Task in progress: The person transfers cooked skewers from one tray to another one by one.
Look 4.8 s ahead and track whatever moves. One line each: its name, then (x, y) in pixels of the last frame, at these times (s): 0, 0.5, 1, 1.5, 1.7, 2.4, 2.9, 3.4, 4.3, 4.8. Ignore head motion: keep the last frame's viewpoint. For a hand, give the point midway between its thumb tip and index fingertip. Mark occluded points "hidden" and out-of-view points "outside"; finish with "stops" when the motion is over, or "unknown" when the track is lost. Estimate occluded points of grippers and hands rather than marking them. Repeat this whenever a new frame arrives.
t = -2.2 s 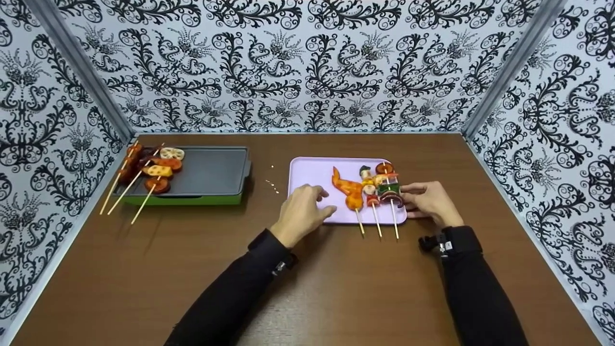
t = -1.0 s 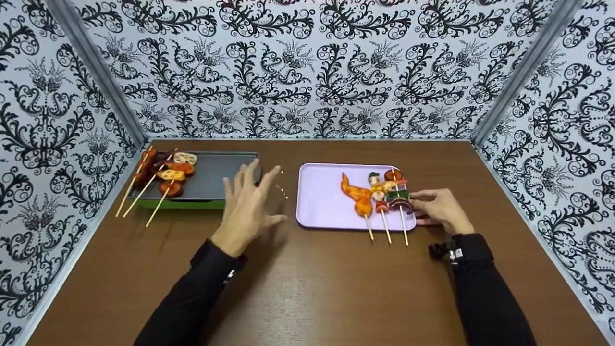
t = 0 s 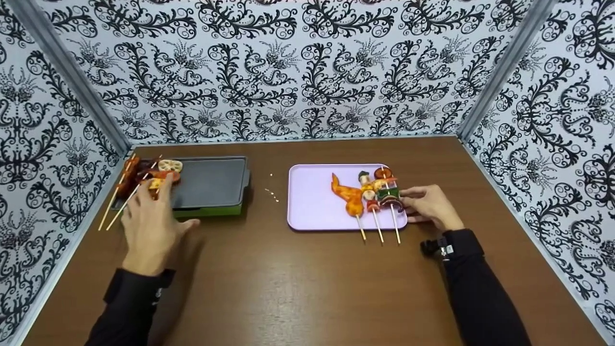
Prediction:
lotus root and vegetable skewer: (161, 179) (161, 179) (159, 184) (162, 184) (163, 184) (164, 184) (166, 178) (188, 175) (249, 176) (278, 184)
left hand: (185, 200) (161, 205) (151, 224) (149, 224) (150, 220) (159, 222) (164, 217) (185, 215) (245, 219) (272, 224)

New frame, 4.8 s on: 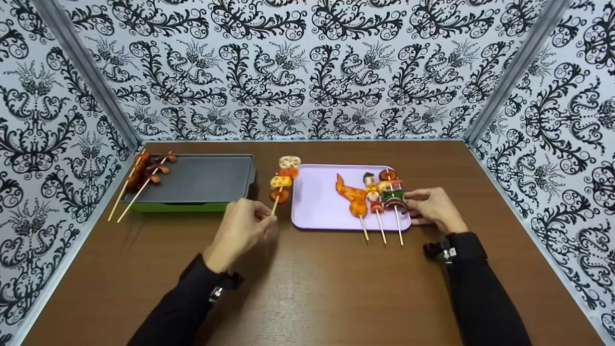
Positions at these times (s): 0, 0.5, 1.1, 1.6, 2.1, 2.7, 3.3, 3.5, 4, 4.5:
lotus root and vegetable skewer: (283, 182) (305, 182) (327, 184) (344, 190) stops
left hand: (275, 221) (300, 220) (326, 222) (347, 227) (350, 231) (341, 234) (332, 225) (331, 220) (329, 207) (300, 200)

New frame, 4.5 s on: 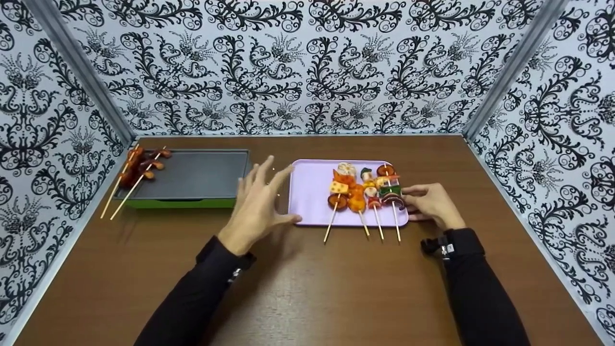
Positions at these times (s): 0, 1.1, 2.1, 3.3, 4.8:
skewer of three orange rounds: (129, 162) (129, 162) (129, 162) (128, 162) (156, 149)
left hand: (297, 196) (203, 182) (115, 188) (111, 204) (139, 190)

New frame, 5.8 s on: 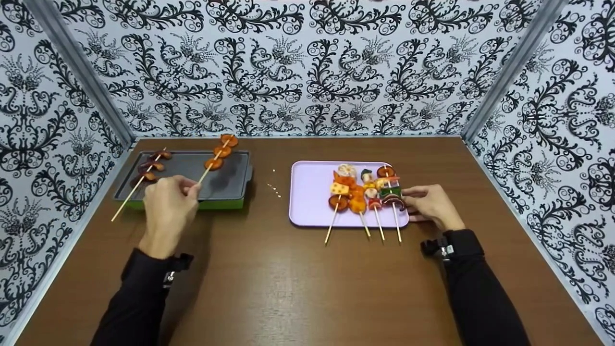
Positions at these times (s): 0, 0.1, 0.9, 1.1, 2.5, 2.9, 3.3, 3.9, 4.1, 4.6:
skewer of three orange rounds: (221, 152) (225, 152) (270, 157) (282, 160) (321, 181) (323, 184) stops
left hand: (200, 187) (204, 187) (248, 191) (261, 193) (307, 208) (318, 216) (326, 224) (325, 223) (324, 221) (319, 212)

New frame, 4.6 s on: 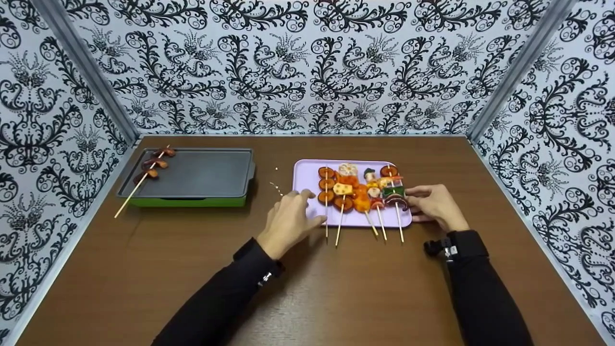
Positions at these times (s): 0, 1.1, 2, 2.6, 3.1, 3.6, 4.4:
left hand: (321, 211) (299, 201) (229, 184) (167, 177) (144, 187) (140, 196) (146, 202)

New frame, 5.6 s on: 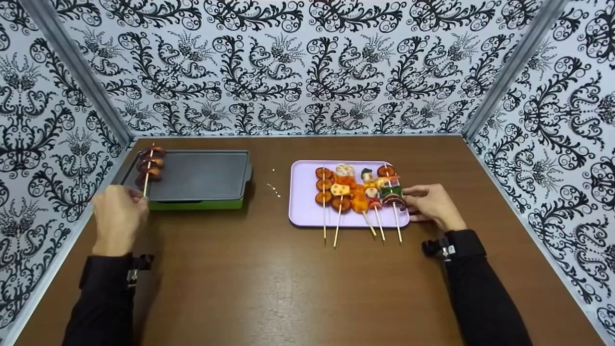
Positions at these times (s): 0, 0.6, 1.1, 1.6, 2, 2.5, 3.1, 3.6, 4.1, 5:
dark sausage skewer: (150, 162) (170, 158) (190, 155) (215, 153) (239, 156) (266, 166) (300, 173) (302, 182) (303, 183) (305, 186)
left hand: (142, 202) (165, 196) (184, 196) (207, 196) (229, 198) (254, 207) (287, 215) (294, 218) (303, 223) (310, 228)

